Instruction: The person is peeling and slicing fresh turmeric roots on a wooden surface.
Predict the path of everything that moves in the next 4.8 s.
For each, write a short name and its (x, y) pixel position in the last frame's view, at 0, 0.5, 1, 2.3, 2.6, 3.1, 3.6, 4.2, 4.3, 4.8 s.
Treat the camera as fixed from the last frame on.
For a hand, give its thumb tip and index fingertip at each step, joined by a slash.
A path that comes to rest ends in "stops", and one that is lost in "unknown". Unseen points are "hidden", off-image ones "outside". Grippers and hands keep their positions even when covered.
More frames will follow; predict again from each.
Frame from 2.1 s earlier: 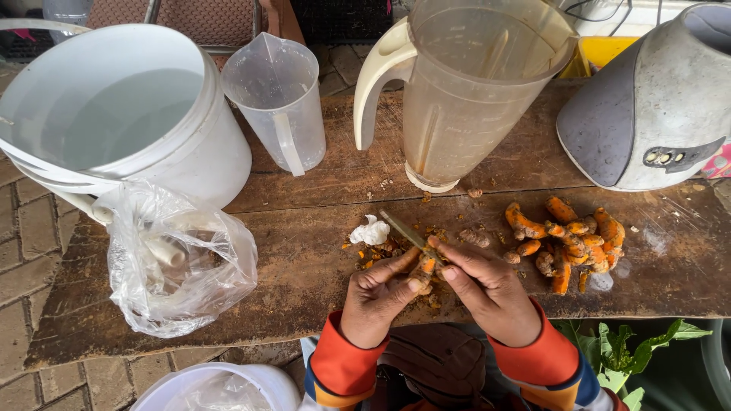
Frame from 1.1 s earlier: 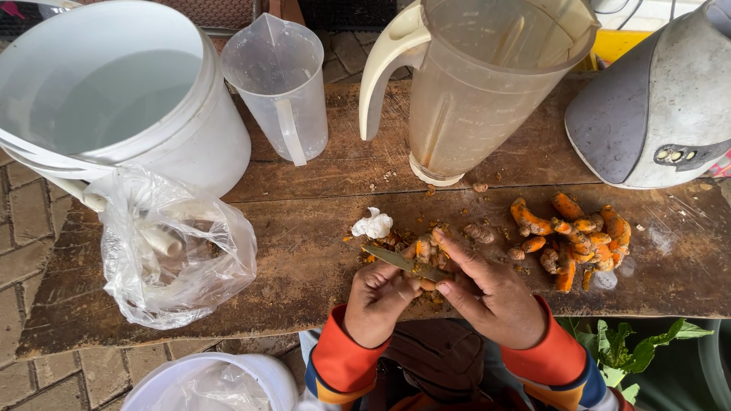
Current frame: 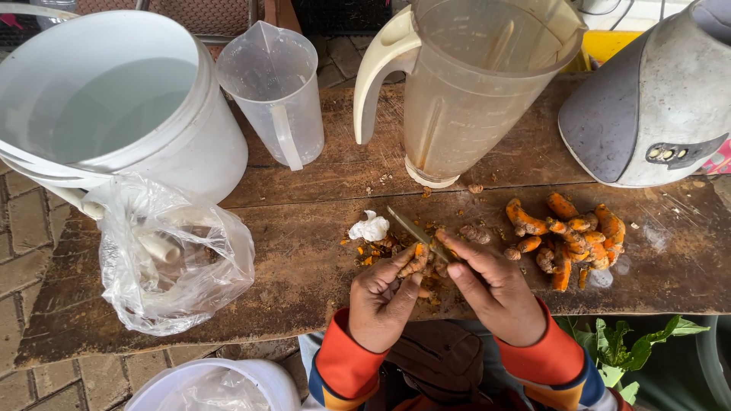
small knife: (418, 233) (404, 247) (462, 216) (413, 258) (414, 262) (413, 259) (415, 246) (420, 248) (417, 254) (412, 249)
knobby branched turmeric root: (416, 261) (418, 269) (415, 257) (413, 270) (413, 270) (414, 271) (426, 274) (411, 264) (409, 267) (416, 269)
left hand: (417, 276)/(418, 247) (422, 279)/(425, 259) (412, 275)/(414, 247) (423, 279)/(419, 251) (420, 281)/(419, 257) (420, 281)/(422, 254) (426, 285)/(433, 263) (408, 275)/(414, 252) (409, 282)/(414, 255) (416, 283)/(420, 262)
right hand: (449, 272)/(441, 239) (437, 277)/(432, 242) (476, 255)/(467, 224) (453, 285)/(446, 249) (452, 288)/(446, 250) (451, 285)/(444, 250) (449, 276)/(446, 258) (457, 279)/(454, 238) (454, 282)/(450, 239) (447, 281)/(443, 253)

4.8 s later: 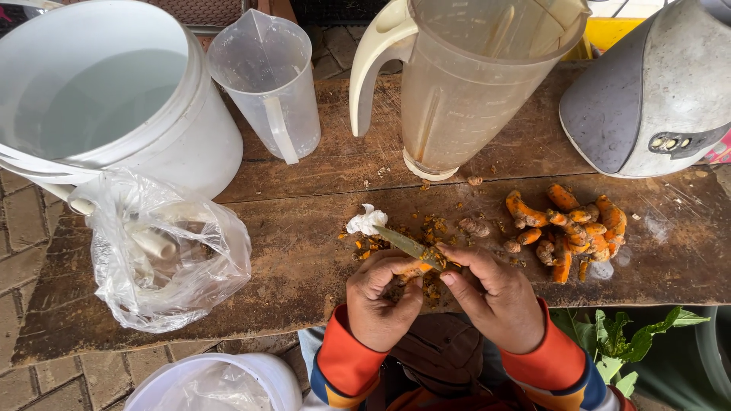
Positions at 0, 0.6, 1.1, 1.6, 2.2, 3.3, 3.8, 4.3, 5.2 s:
small knife: (411, 247) (414, 253) (417, 232) (415, 234) (417, 233) (398, 272) (399, 267) (409, 269) (411, 256)
left hand: (415, 282)/(420, 260) (419, 276)/(405, 248) (419, 278)/(409, 254) (418, 281)/(409, 256) (418, 277)/(406, 257) (405, 281)/(417, 252) (420, 291)/(426, 253) stops
right hand: (447, 279)/(443, 250) (450, 283)/(445, 241) (453, 268)/(449, 242) (448, 273)/(441, 243) (452, 269)/(447, 237) (439, 297)/(431, 244) (435, 291)/(432, 251) (450, 290)/(441, 248) (446, 281)/(438, 244)

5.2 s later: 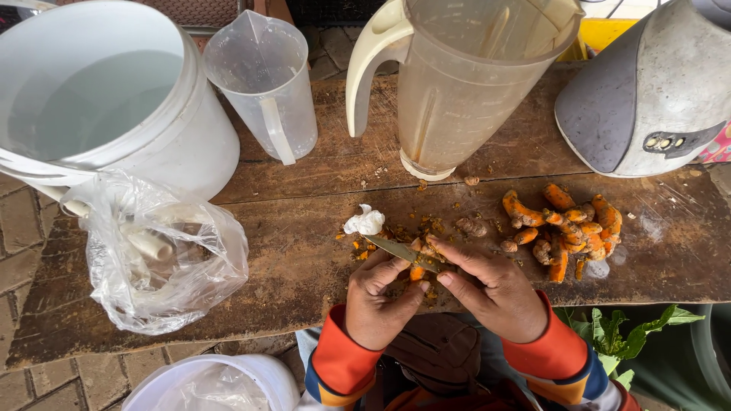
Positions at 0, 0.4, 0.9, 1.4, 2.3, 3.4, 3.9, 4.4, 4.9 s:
small knife: (407, 253) (406, 247) (417, 243) (442, 222) (415, 255) (421, 234) (392, 255) (401, 234) (401, 243)
knobby branched turmeric root: (418, 265) (418, 266) (419, 266) (423, 260) (415, 267) (416, 266) (411, 247) (416, 264) (418, 264)
left hand: (423, 284)/(422, 248) (422, 284)/(418, 247) (423, 284)/(421, 251) (415, 275)/(416, 245) (405, 271)/(417, 256) (397, 266)/(413, 245) (410, 275)/(418, 263) (419, 280)/(419, 245) (421, 281)/(420, 248)
right hand: (442, 278)/(433, 242) (442, 275)/(434, 241) (451, 277)/(443, 244) (458, 271)/(447, 245) (452, 283)/(436, 248) (455, 271)/(443, 243) (431, 281)/(429, 235) (434, 268)/(434, 240) (439, 273)/(435, 239)

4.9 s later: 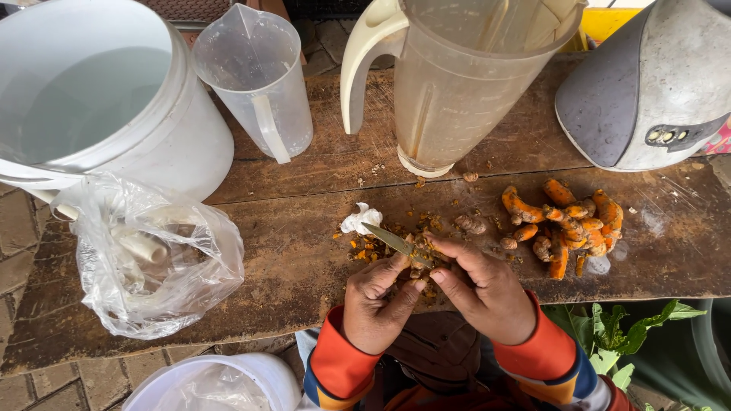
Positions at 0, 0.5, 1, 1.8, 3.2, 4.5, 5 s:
small knife: (399, 244) (413, 217) (393, 254) (401, 247) (415, 236) (416, 224) (420, 230)
left hand: (419, 282)/(418, 250) (413, 275)/(409, 241) (403, 271)/(416, 262) (420, 279)/(419, 251) (414, 282)/(413, 246) (414, 274)/(416, 243) (411, 276)/(406, 242)
right hand: (437, 274)/(433, 240) (447, 256)/(443, 234) (428, 281)/(427, 237) (439, 275)/(434, 243) (450, 273)/(443, 242) (448, 260)/(446, 233) (451, 267)/(449, 236)

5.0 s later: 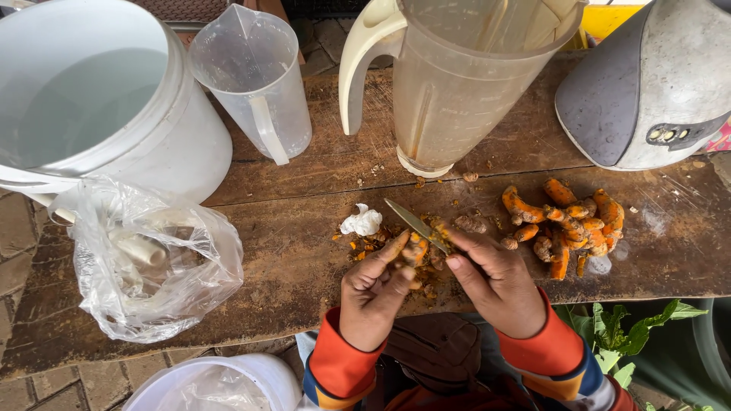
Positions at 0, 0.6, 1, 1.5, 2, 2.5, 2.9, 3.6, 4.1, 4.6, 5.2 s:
small knife: (419, 226) (419, 229) (404, 251) (411, 243) (398, 242) (399, 241) (413, 222) (400, 248) (411, 241) (422, 248) (426, 230)
knobby branched turmeric root: (413, 252) (413, 256) (406, 268) (408, 264) (408, 269) (397, 264) (406, 260) (404, 264) (406, 268) (410, 264) (410, 259)
left hand: (410, 272)/(405, 238) (414, 274)/(409, 240) (411, 274)/(409, 256) (413, 276)/(408, 253) (417, 274)/(409, 261) (419, 277)/(402, 256) (418, 278)/(405, 266) (417, 282)/(402, 261) (423, 287)/(409, 267) (404, 271)/(393, 231) (407, 276)/(399, 251)
right hand: (451, 263)/(448, 232) (456, 275)/(444, 245) (443, 277)/(433, 239) (453, 272)/(447, 239) (438, 276)/(431, 247) (438, 274)/(433, 238) (449, 261)/(444, 236) (437, 277)/(434, 242) (446, 273)/(442, 239) (462, 281)/(454, 244) (459, 271)/(451, 226)

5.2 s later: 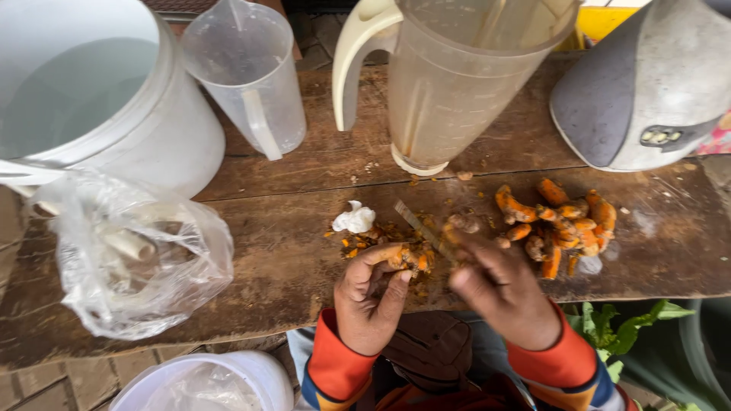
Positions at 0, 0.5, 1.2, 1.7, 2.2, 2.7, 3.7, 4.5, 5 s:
small knife: (425, 229) (482, 215) (562, 194) (435, 226) (465, 242) (409, 270) (404, 262) (416, 247) (395, 279)
knobby branched turmeric root: (409, 258) (497, 245) hidden hidden hidden hidden hidden hidden hidden
short brown turmeric root: (463, 223) (463, 223) (463, 223) (459, 213) (447, 253) (420, 265) (407, 259) (401, 256) (412, 262)
crumpled white tissue: (354, 218) (354, 218) (343, 218) (347, 201) (340, 209) stops
left hand: (405, 275)/(397, 249) (411, 299)/(393, 255) (350, 231)/(340, 210) (365, 230)/(360, 204) (444, 270)/(441, 245) (418, 280)/(412, 253) (413, 278)/(404, 247) (401, 272)/(398, 236) (410, 286)/(409, 253)
right hand: (457, 271)/(451, 226) (503, 269)/(509, 246) (574, 212)/(585, 203) (473, 247)/(467, 217) (455, 278)/(460, 257) (448, 301)/(438, 259) (440, 296)/(428, 256) (453, 288)/(434, 258) (439, 300)/(424, 253)

